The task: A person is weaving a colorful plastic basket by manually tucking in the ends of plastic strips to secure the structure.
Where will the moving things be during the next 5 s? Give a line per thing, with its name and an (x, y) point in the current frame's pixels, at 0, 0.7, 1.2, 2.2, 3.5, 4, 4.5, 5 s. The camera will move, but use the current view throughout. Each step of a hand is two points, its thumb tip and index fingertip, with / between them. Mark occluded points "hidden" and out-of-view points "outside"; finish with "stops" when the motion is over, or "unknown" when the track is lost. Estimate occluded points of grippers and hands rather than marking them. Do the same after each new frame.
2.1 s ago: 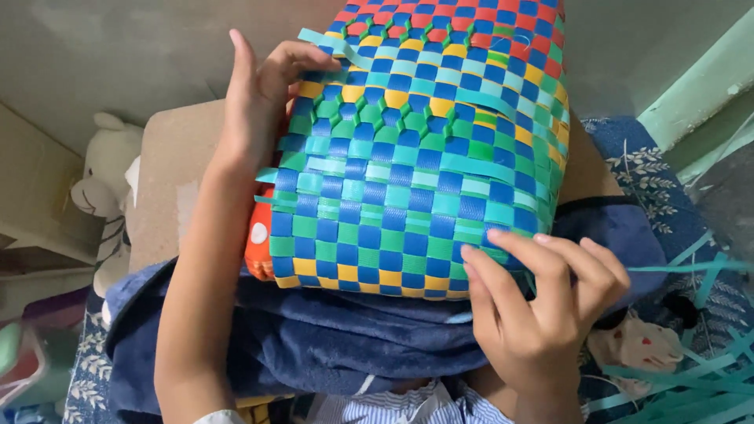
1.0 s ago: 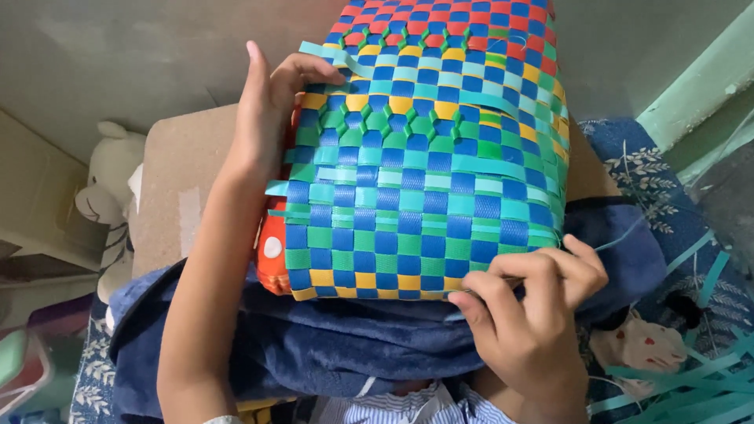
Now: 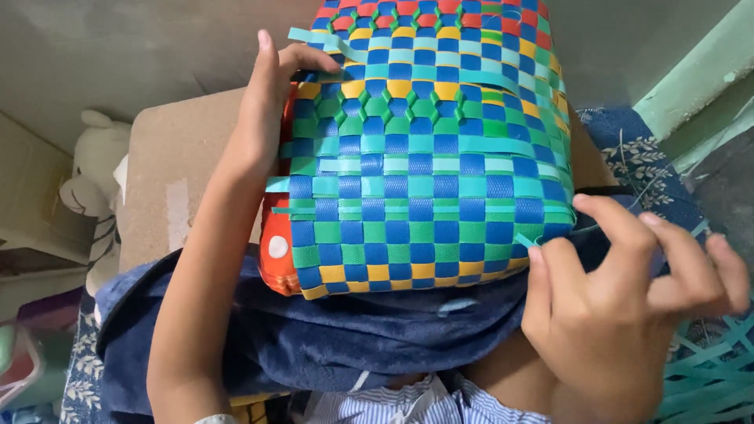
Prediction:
colorful woven plastic basket: (429, 144) (420, 156) (412, 155) (408, 156) (409, 158) (410, 154) (412, 160) (403, 158)
thin teal plastic strip: (530, 243) (524, 241) (521, 233) (519, 233) (520, 239) (526, 226) (530, 231) (511, 225)
left hand: (261, 55)/(341, 75) (272, 58)/(343, 80) (269, 59)/(343, 77) (276, 64)/(346, 83) (309, 91)/(340, 93) (318, 100)/(342, 98) stops
right hand: (553, 241)/(566, 259) (548, 232)/(560, 239) (526, 224)/(547, 227) (535, 232)/(549, 231) (524, 235)/(537, 243) (539, 230)/(541, 235) (526, 218)/(531, 228) (509, 234)/(487, 228)

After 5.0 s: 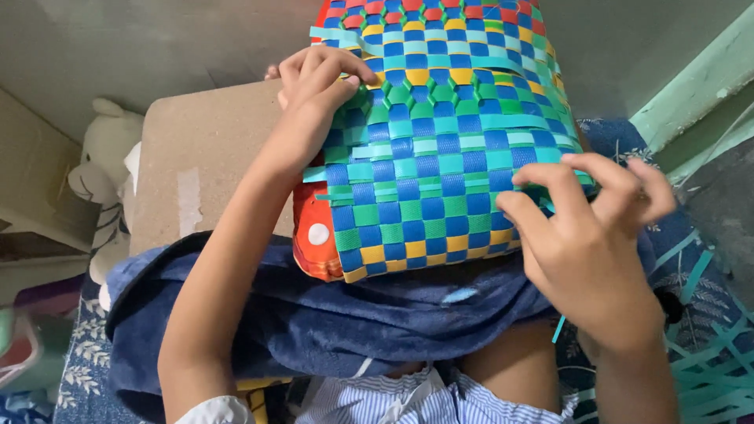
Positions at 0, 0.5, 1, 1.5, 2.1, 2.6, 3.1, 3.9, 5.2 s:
thin teal plastic strip: (533, 200) (495, 223) (462, 215) (481, 215) (466, 232) (473, 227) (492, 220) (456, 212) (485, 209)
left hand: (353, 85)/(373, 86) (340, 78)/(368, 83) (291, 57)/(315, 70) (285, 63)/(281, 49) (289, 77)/(292, 76) (275, 72)/(284, 67) (431, 175)/(442, 114) (415, 152)/(444, 145) (420, 165)/(445, 145)
right hand: (530, 210)/(511, 203) (477, 225)/(478, 236) (468, 223)/(464, 199) (471, 239)/(452, 226) (482, 237)/(465, 222) (481, 226)/(489, 226) (489, 229)/(510, 243) (467, 216)/(466, 206) (519, 232)/(492, 210)

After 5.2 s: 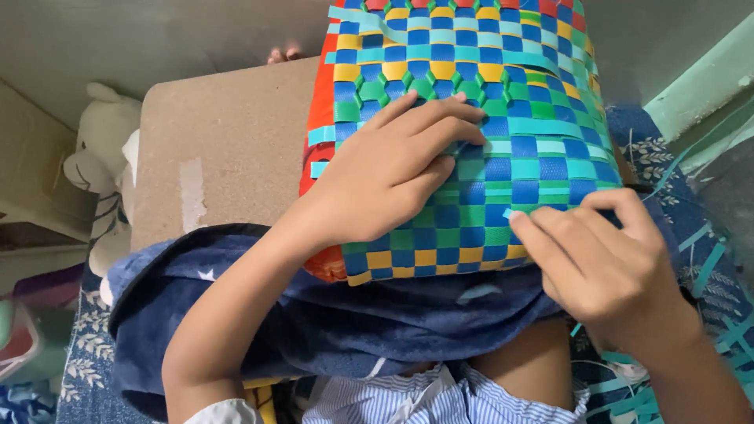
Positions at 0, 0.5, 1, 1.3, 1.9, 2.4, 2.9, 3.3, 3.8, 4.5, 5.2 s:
colorful woven plastic basket: (467, 130) (466, 129) (470, 130) (467, 130) (468, 127) (471, 125) (470, 128) (470, 127) (472, 125) (471, 122) (463, 111)
thin teal plastic strip: (510, 214) (522, 218) (517, 212) (515, 211) (513, 209) (518, 217) (496, 217) (505, 220) (487, 221) (439, 231) (459, 234)
left hand: (443, 165)/(471, 143) (447, 169)/(472, 144) (453, 178)/(471, 144) (453, 177)/(471, 144) (449, 179)/(469, 142) (448, 182)/(470, 145) (448, 182)/(471, 143) (450, 179)/(468, 143) (458, 170)/(471, 150) (458, 161)/(470, 138) (451, 155)/(464, 138)
right hand: (546, 240)/(519, 216) (554, 247)/(536, 221) (538, 242)/(523, 219) (536, 244)/(516, 220) (521, 225)/(512, 214) (529, 231)/(522, 224) (508, 236)/(523, 211) (533, 258)/(538, 220) (492, 264)/(486, 214) (451, 227)/(437, 216) (474, 239)/(486, 239)

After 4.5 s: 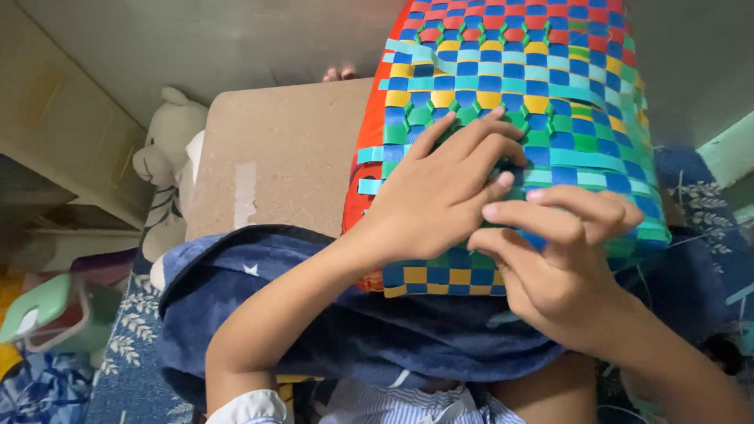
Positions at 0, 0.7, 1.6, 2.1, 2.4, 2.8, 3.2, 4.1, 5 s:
colorful woven plastic basket: (516, 146) (507, 134) (509, 141) (499, 143) (508, 142) (509, 145) (518, 148) (495, 137) (504, 132)
thin teal plastic strip: (477, 247) (495, 252) (508, 242) (520, 235) (510, 236) (492, 237) (469, 242) (401, 237) (452, 210)
left hand: (504, 182)/(515, 160) (496, 176)/(509, 160) (500, 176)/(514, 166) (489, 165)/(513, 150) (496, 171)/(514, 156) (486, 163)/(511, 156) (444, 108)/(451, 110) (384, 118)/(405, 145) (362, 243)/(421, 183)
right hand: (489, 244)/(477, 232) (510, 258)/(523, 259) (519, 243)/(529, 244) (530, 256)/(514, 246) (516, 257)/(506, 252) (513, 281)/(494, 248) (485, 254)/(476, 247) (377, 257)/(389, 230) (464, 243)/(458, 221)

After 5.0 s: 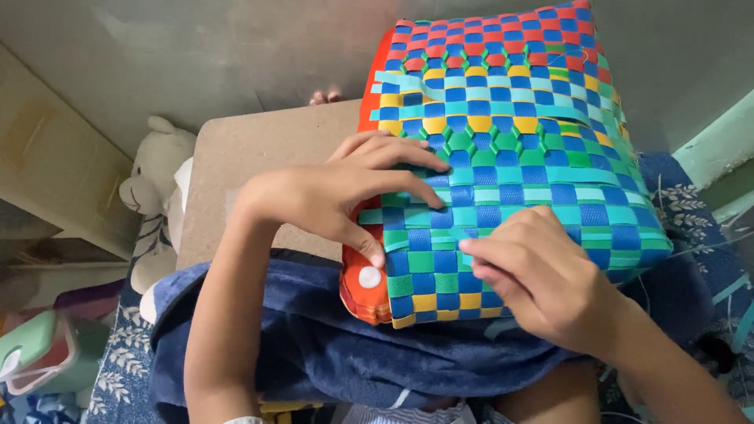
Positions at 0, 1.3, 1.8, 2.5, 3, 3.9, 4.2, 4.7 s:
colorful woven plastic basket: (509, 159) (499, 170) (499, 166) (498, 170) (501, 172) (498, 176) (503, 176) (505, 177)
thin teal plastic strip: (464, 238) (466, 259) (467, 265) (488, 244) (468, 287) (487, 259) (470, 275) (463, 259)
left hand: (372, 273)/(429, 211) (372, 260)/(423, 210) (371, 258)/(422, 209) (373, 257)/(424, 208) (375, 258)/(425, 208) (383, 264)/(429, 210) stops
right hand: (477, 270)/(471, 250) (488, 280)/(471, 265) (487, 304)/(470, 284) (489, 248)/(494, 243) (475, 292)/(484, 277) (497, 273)/(517, 288) (481, 263)/(515, 287) (480, 250)/(505, 270)

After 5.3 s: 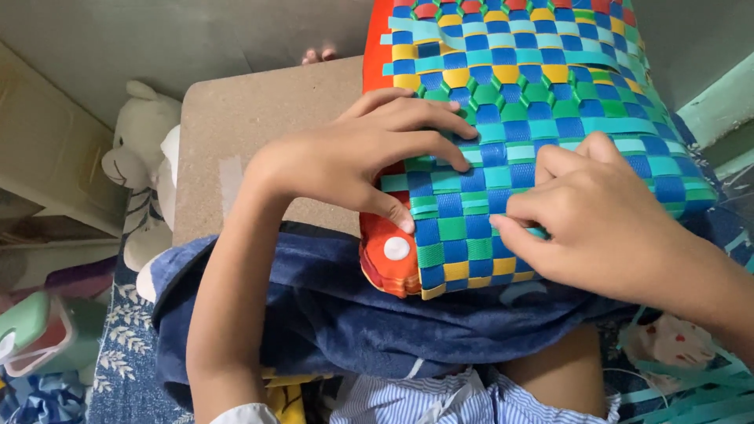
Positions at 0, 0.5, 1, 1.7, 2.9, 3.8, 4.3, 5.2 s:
thin teal plastic strip: (495, 221) (492, 220) (471, 219) (485, 223) (495, 225) (424, 244) (417, 243) (435, 241)
left hand: (395, 235)/(456, 173) (395, 234)/(456, 172) (388, 253)/(457, 184) (379, 235)/(463, 192) (396, 247)/(461, 193) (392, 242)/(462, 181) (396, 236)/(466, 180) (403, 256)/(465, 190)
right hand: (501, 222)/(532, 237) (496, 220)/(518, 229) (476, 218)/(490, 223) (509, 239)/(509, 228) (508, 216)/(515, 214) (453, 238)/(432, 229) (425, 251)/(411, 229) (449, 240)/(448, 236)

